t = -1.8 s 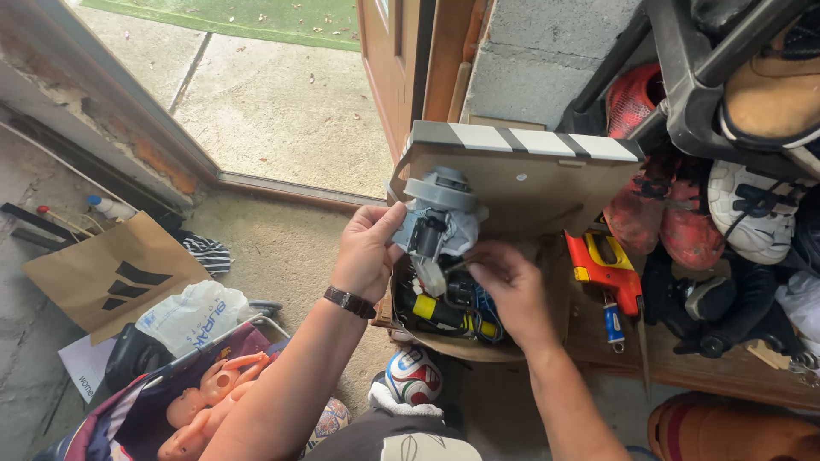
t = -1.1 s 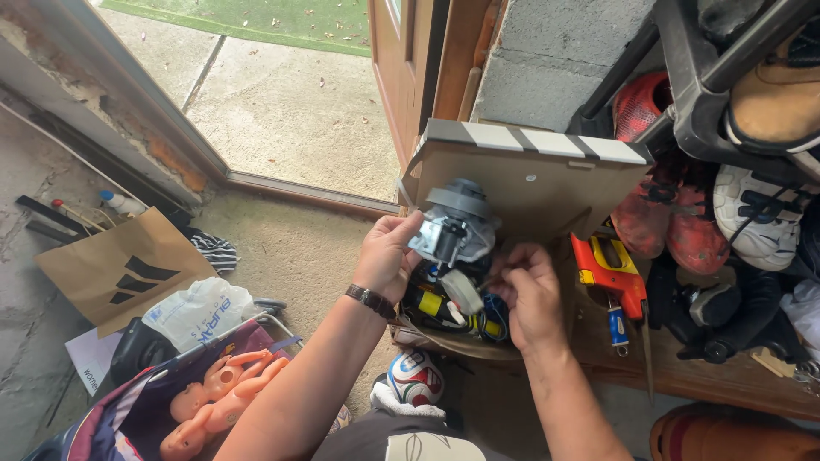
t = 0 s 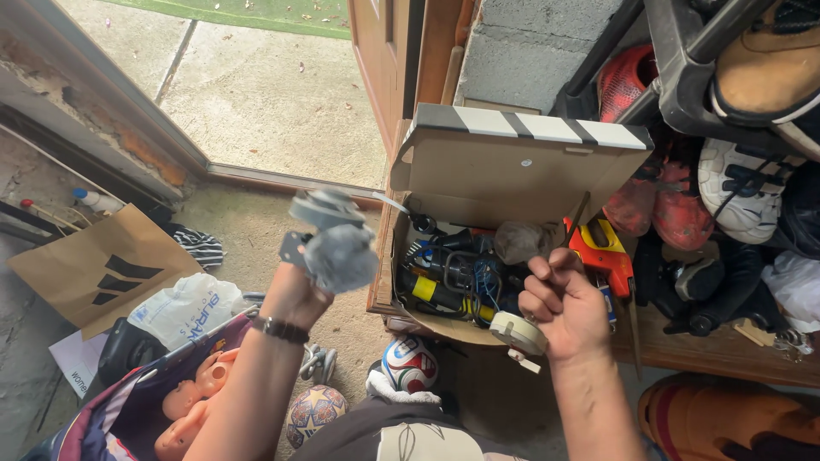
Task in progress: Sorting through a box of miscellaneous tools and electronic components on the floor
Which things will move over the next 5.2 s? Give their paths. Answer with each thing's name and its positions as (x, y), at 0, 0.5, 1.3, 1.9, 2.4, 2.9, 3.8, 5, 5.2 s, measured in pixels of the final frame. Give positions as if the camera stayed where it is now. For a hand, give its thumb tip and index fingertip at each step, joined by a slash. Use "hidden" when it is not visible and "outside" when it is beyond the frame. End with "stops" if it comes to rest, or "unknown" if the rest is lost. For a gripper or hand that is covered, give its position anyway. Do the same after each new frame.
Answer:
grey round mechanical part with metal bracket: (323, 230) (396, 270) (332, 296) (451, 293) (430, 227) (441, 178) (488, 226) (454, 300) (446, 301)
light grey fabric pouch: (341, 259) (412, 301) (352, 333) (422, 297) (424, 275) (440, 232) (469, 257) (497, 288) (482, 277)
long brass rod with cream motor head: (548, 271) (531, 274) (484, 276) (451, 239) (482, 231) (418, 244) (502, 335) (540, 299) (508, 309)
white plastic strip: (391, 202) (390, 224) (390, 260) (396, 244) (384, 262) (393, 266) (410, 301) stops
left hand: (318, 230)/(339, 221) (364, 249)/(370, 250) (328, 269)/(350, 244) (421, 273)/(421, 269) (421, 168)/(419, 135) (426, 148)/(441, 139) (454, 195)/(409, 155) (411, 203)/(415, 199) (412, 204)/(416, 202)
right hand: (557, 273)/(559, 261) (536, 268)/(539, 257) (517, 264)/(519, 241) (486, 234)/(477, 219) (529, 216)/(531, 209) (452, 229)/(439, 218) (509, 253)/(507, 257) (510, 307)/(520, 278) (472, 325)/(453, 262)

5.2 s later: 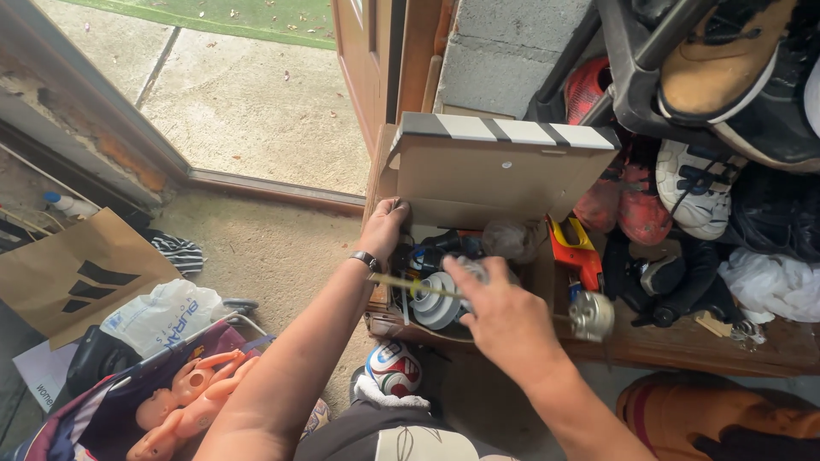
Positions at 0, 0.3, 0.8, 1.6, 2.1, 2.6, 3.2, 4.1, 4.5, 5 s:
grey round mechanical part with metal bracket: (439, 298) (444, 285) (507, 233) (482, 259) (463, 252) (470, 281) (455, 246) (462, 249) (435, 229) (448, 254)
light grey fabric pouch: (474, 274) (496, 278) (535, 285) (553, 299) (611, 291) (613, 294) (563, 274) (529, 321) (551, 270) (556, 290)
long brass rod with cream motor head: (500, 305) (503, 277) (580, 241) (637, 267) (750, 295) (754, 292) (684, 287) (602, 266) (652, 266) (636, 269)
striped cardboard shoebox of tools: (482, 228) (487, 230) (487, 232) (526, 236) stops
left hand: (405, 205)/(408, 202) (407, 206)/(411, 206) (400, 218)/(385, 203) (477, 228)/(500, 227) (440, 220)/(469, 231) (454, 237)/(482, 252) (440, 216)/(477, 231) (459, 234)/(493, 250) (428, 218)/(463, 229) (439, 214)/(497, 237)
right hand: (465, 321)/(447, 260) (469, 280)/(460, 258) (537, 239)/(537, 237) (589, 268)/(570, 257) (711, 269)/(693, 276) (716, 263)/(698, 270) (655, 264)/(633, 270) (558, 263)/(546, 267) (610, 249)/(590, 250) (599, 278)/(582, 262)

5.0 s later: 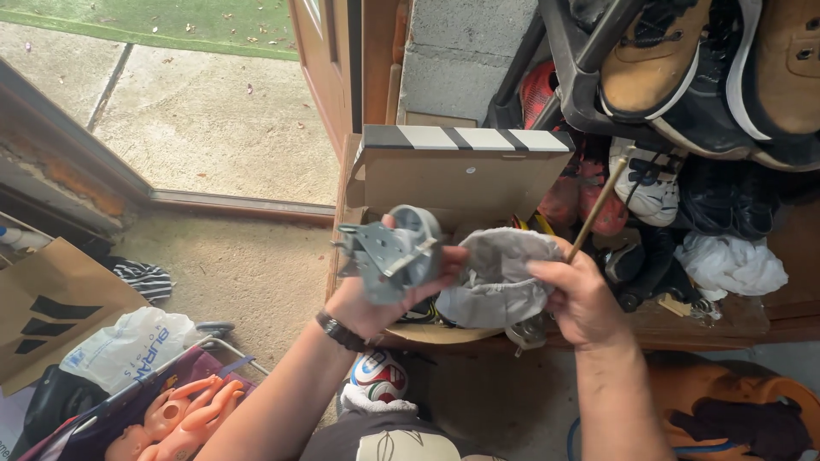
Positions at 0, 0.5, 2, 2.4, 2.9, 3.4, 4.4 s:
grey round mechanical part with metal bracket: (395, 252) (460, 271) (466, 271) (449, 275) (460, 243) (471, 241) (481, 248)
light grey fabric pouch: (500, 279) (477, 318) (493, 280) (503, 268) (485, 269) (487, 266) (496, 274)
long brass rod with cream motor head: (571, 254) (546, 258) (613, 296) (612, 292) (550, 286) (548, 290) (567, 275)
left hand: (383, 214)/(440, 232) (432, 255)/(459, 260) (445, 248)/(421, 265) (431, 304)/(409, 274) (453, 241)/(431, 249) (469, 250)/(451, 259) (461, 283)/(452, 221)
right hand: (540, 265)/(524, 250) (510, 255)/(493, 246) (580, 272)/(579, 282) (580, 273)/(582, 274) (536, 302)/(512, 285) (514, 287)/(513, 279) (521, 289)/(540, 258)

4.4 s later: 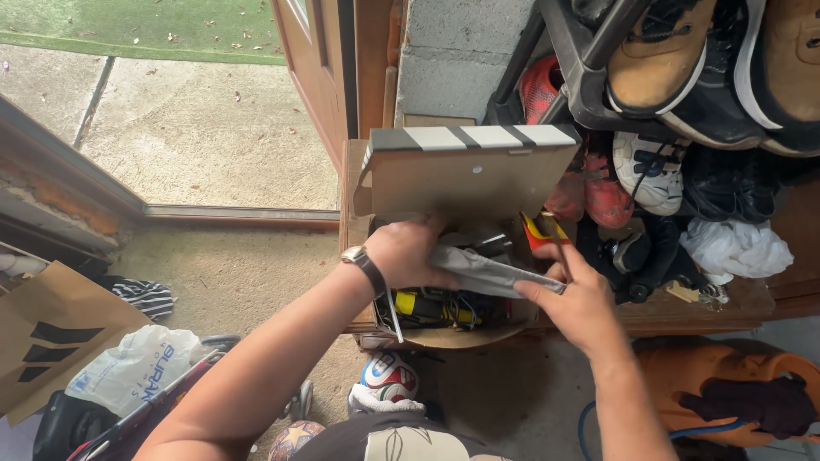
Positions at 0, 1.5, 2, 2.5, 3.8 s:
light grey fabric pouch: (493, 273) (395, 253) (349, 279) (348, 291) (358, 292)
long brass rod with cream motor head: (564, 269) (752, 296) (639, 235) (609, 249) (598, 262)
left hand: (460, 285)/(446, 222) (339, 274)/(358, 242) (289, 291)/(293, 265) (288, 312)/(287, 285) (288, 291)/(288, 268)
right hand: (519, 286)/(536, 254) (758, 275)/(716, 282) (662, 208)/(634, 228) (636, 234)/(627, 236) (426, 293)/(412, 281)

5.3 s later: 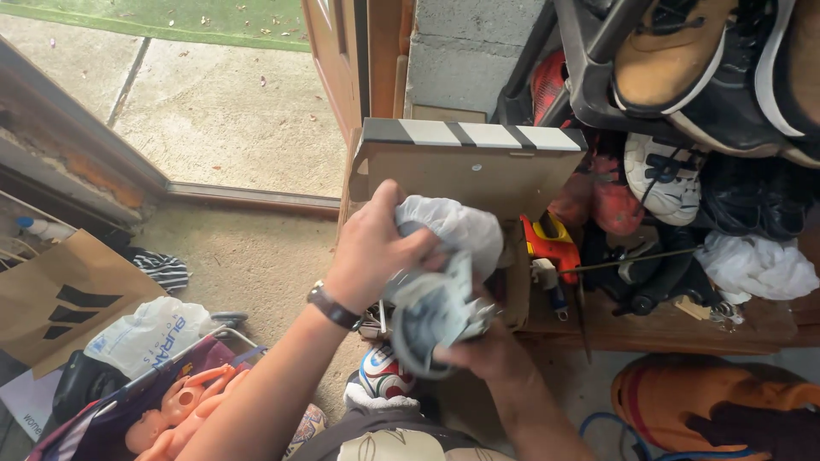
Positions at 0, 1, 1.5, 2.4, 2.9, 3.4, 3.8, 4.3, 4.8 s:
grey round mechanical part with metal bracket: (438, 320) (445, 284) (428, 318) hidden hidden (408, 257) hidden hidden hidden
light grey fabric pouch: (451, 233) (409, 255) (408, 252) (444, 260) (427, 285) (404, 253) (642, 280) (601, 393) (532, 381)
white plastic strip: (382, 316) (382, 316) (382, 316) (382, 316) (382, 316) (382, 316) (382, 316) (382, 316) (407, 312)
left hand: (426, 231)/(402, 212) (361, 218)/(372, 220) (337, 210)/(353, 208) (437, 303)/(447, 267) (424, 254)/(430, 238) (404, 203)/(405, 176) (349, 198)/(349, 183) (400, 233)/(376, 219) (404, 210)/(415, 214)
right hand: (442, 364)/(421, 269) (446, 312)/(472, 253) (476, 320)/(484, 277) (467, 248)/(473, 237) (403, 255)/(395, 238) (415, 322)/(403, 185) (629, 328)/(629, 246) (633, 407)/(595, 375) (575, 445)/(550, 428)

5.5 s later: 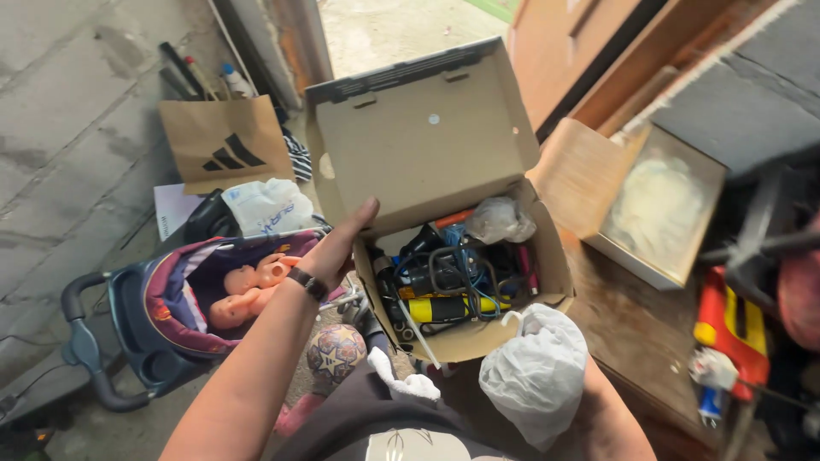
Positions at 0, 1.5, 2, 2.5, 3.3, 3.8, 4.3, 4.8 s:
striped cardboard shoebox of tools: (442, 211) (348, 92) (370, 104) (369, 109) (382, 104) (387, 112) (406, 125) (407, 131)
white plastic strip: (419, 333) (407, 180) (406, 162) (396, 152) (392, 138) (391, 147) hidden hidden
left hand: (370, 205)/(382, 213) (333, 184)/(335, 188) (355, 172)/(352, 174) (358, 161)/(353, 161) (375, 143)/(370, 142) (379, 148)/(370, 146) (396, 167)/(392, 152) (398, 175)/(400, 156)

